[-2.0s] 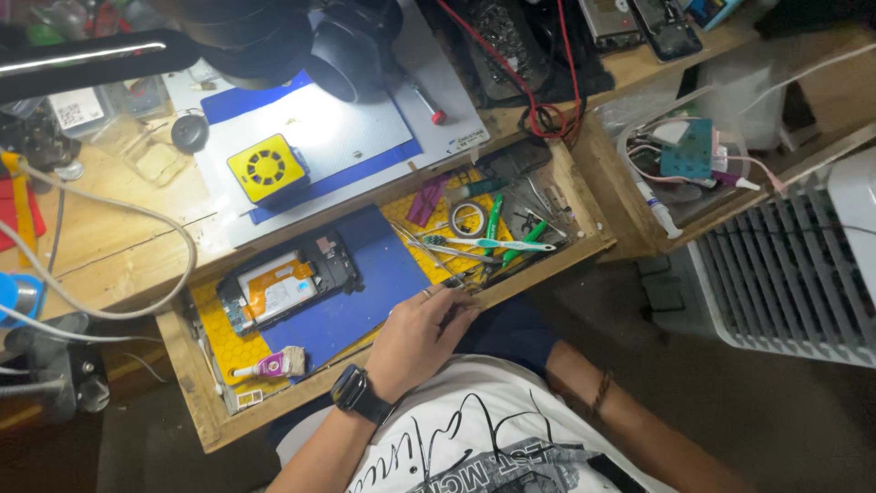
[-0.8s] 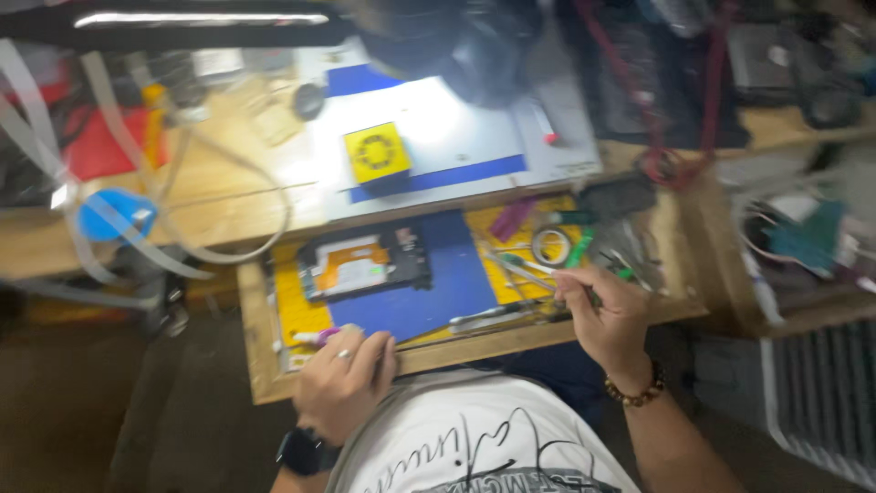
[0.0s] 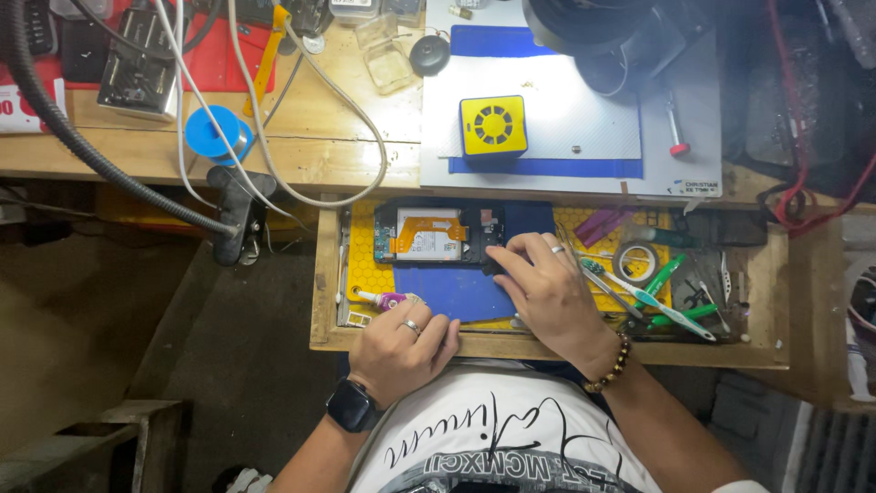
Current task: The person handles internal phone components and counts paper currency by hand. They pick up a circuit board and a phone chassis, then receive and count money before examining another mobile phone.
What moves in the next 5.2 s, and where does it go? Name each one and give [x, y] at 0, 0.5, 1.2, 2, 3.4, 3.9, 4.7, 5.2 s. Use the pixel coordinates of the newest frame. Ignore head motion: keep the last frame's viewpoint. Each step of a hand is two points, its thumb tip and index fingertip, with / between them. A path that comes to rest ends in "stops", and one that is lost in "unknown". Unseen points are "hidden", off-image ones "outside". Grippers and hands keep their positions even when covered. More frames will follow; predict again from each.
opened phone with orange flex cable: [439, 234] [439, 234] [452, 243] [476, 261] [472, 257] stops
left hand: [455, 321]/[433, 336] [457, 323]/[433, 337] [459, 325]/[438, 338] [423, 291]/[412, 247] [413, 288]/[398, 248] stops
right hand: [499, 281]/[495, 255] [577, 264]/[566, 252] [490, 281]/[500, 213] [517, 289]/[527, 227] [435, 313]/[415, 265] [431, 312]/[413, 263] [429, 310]/[412, 260] [430, 305]/[416, 254]

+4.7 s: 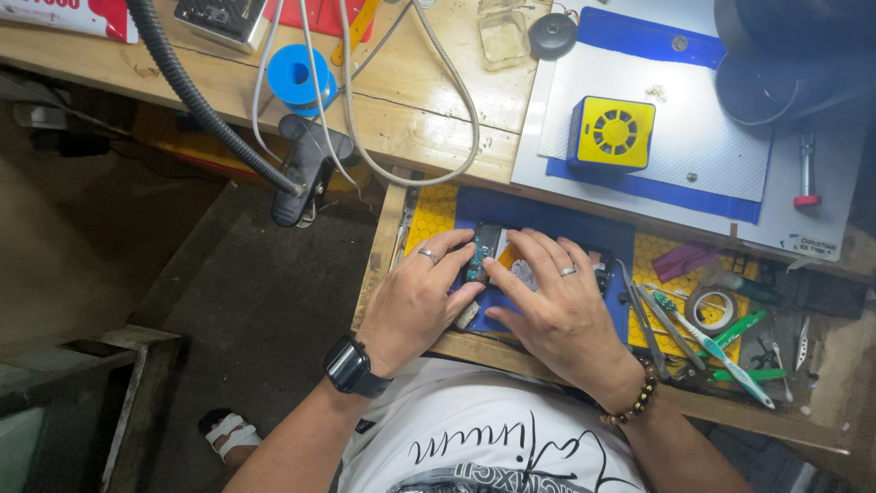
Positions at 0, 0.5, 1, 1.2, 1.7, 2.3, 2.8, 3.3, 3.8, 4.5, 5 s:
opened phone with orange flex cable: [531, 264] [530, 267] [533, 267] [533, 267] [533, 277] [538, 278] [543, 270] [541, 265] [548, 266] [552, 258] [553, 260]
small purple glue tube: [465, 316] [465, 316] [465, 316] [465, 316] [465, 316] [465, 316] [460, 311] [455, 307] [441, 262] hidden hidden
left hand: [478, 290]/[474, 248] [480, 290]/[473, 246] [478, 290]/[475, 246] [479, 291]/[475, 245] [479, 295]/[479, 252] [480, 298]/[477, 248] [476, 308]/[473, 281] [451, 308]/[450, 296] [438, 264]/[440, 249] [487, 290]/[487, 251] [489, 290]/[490, 256]
right hand: [491, 316]/[489, 262] [493, 311]/[494, 256] [491, 313]/[486, 260] [492, 315]/[486, 259] [491, 316]/[486, 260] [491, 313]/[486, 263] [501, 298]/[490, 254] [500, 300]/[485, 254] [503, 300]/[490, 255] [510, 298]/[500, 250] [512, 298]/[511, 251]

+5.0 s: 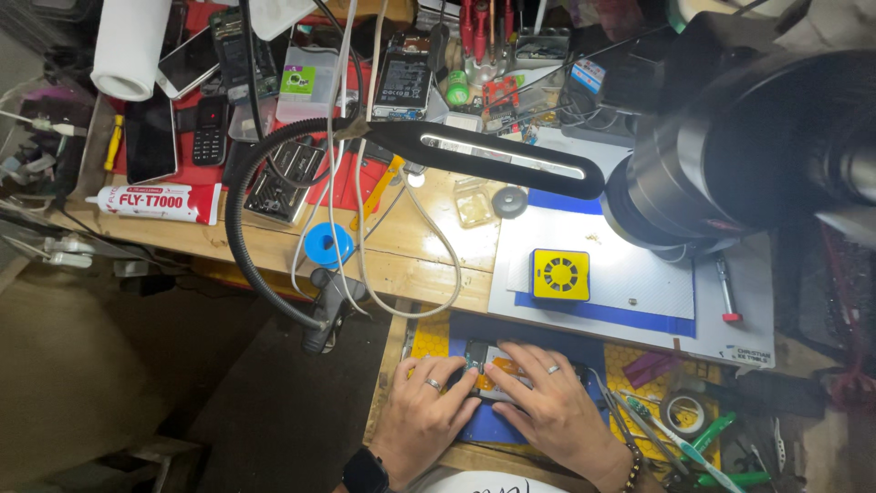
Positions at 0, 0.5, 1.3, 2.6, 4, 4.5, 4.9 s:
opened phone with orange flex cable: [520, 375] [524, 374] [508, 394] stops
looped white cable: [437, 311] [437, 311] [437, 311] [388, 312] [381, 304] stops
left hand: [475, 402]/[472, 370] [478, 403]/[475, 369] [460, 399]/[462, 377] [391, 314]/[379, 311] [388, 307]/[373, 300] stops
right hand: [496, 408]/[490, 365] [502, 411]/[494, 361] [466, 402]/[460, 355] [425, 173]/[421, 159] [436, 196]/[428, 178] [420, 208]/[421, 194] [397, 205]/[411, 172]

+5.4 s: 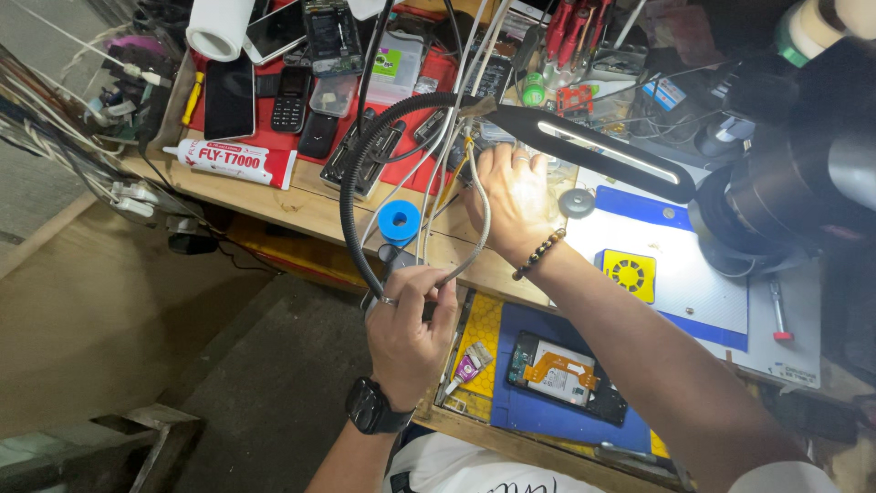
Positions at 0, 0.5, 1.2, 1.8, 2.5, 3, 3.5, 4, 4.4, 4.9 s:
phone chassis with black battery: [469, 155] [460, 160] [464, 165] [495, 181] [588, 351] [583, 378] [550, 381] [534, 377] [536, 389] [538, 394]
looped white cable: [449, 277] [444, 272] [451, 271] [449, 270] [468, 290] [475, 298] [487, 307] stops
left hand: [451, 283]/[443, 273] [444, 279]/[436, 269] [450, 279]/[443, 265] [450, 277]/[445, 265] [458, 296]/[462, 284] [460, 309]/[465, 292] [508, 375]/[512, 351] [501, 376]/[503, 351] [505, 381]/[508, 358] [504, 383]/[505, 359]
right hand: [464, 189]/[487, 164] [487, 196]/[486, 159] [482, 211]/[478, 181] [502, 223]/[489, 192] [609, 407]/[597, 373] [607, 418]/[591, 396] [589, 422]/[579, 388] [619, 314]/[639, 238] [655, 355]/[679, 336] [596, 425]/[607, 370]

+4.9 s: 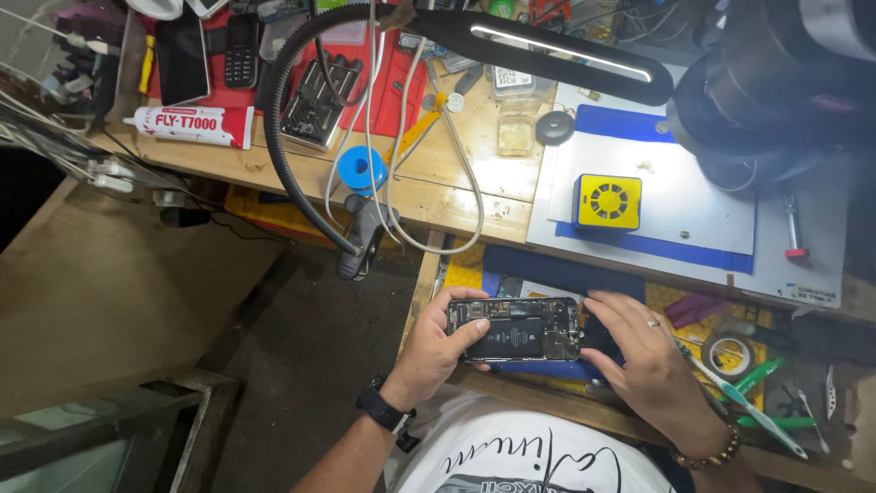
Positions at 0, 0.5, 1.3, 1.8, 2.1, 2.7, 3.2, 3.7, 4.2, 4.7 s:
opened phone with orange flex cable: [550, 296] [586, 342] [578, 371] [583, 378] [583, 357] [578, 328] [608, 323] [641, 339] [628, 340] [631, 337]
phone chassis with black battery: [515, 330] [512, 320] [521, 320] [524, 325] [536, 325] [530, 307] [526, 289] [531, 296] [524, 290] [520, 288]
left hand: [484, 323]/[487, 300] [484, 318]/[481, 293] [509, 340]/[513, 300] [516, 339]/[520, 306] [525, 335]/[529, 309] [520, 318]/[522, 291] [520, 301]/[519, 270] [525, 307]/[523, 276] [519, 304]/[516, 272] [516, 300]/[514, 269]
right hand: [584, 356]/[591, 300] [583, 364]/[596, 303] [589, 377]/[605, 319] [595, 386]/[614, 324] [596, 366]/[614, 313] [599, 338]/[614, 286] [609, 342]/[632, 281] [626, 356]/[644, 295] [623, 357]/[633, 292] [625, 361]/[622, 285]

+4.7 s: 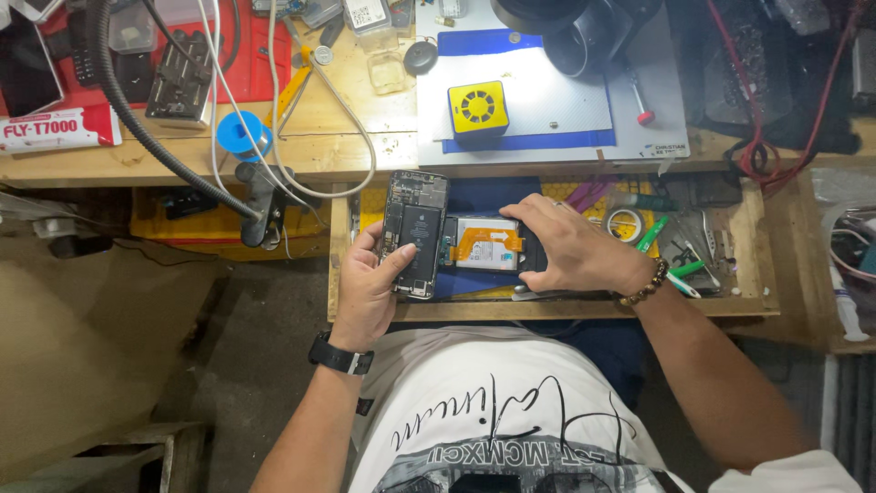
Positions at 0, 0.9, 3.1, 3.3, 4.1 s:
opened phone with orange flex cable: [494, 244] [605, 229] hidden hidden hidden
phone chassis with black battery: [413, 236] [420, 237] [450, 252] [465, 253] [476, 248]
left hand: [409, 247]/[405, 220] [417, 251]/[413, 226] [430, 235]/[438, 240] [446, 236]/[452, 241] [462, 237]/[471, 233]
right hand: [525, 279]/[505, 211] [623, 280]/[625, 200] unknown

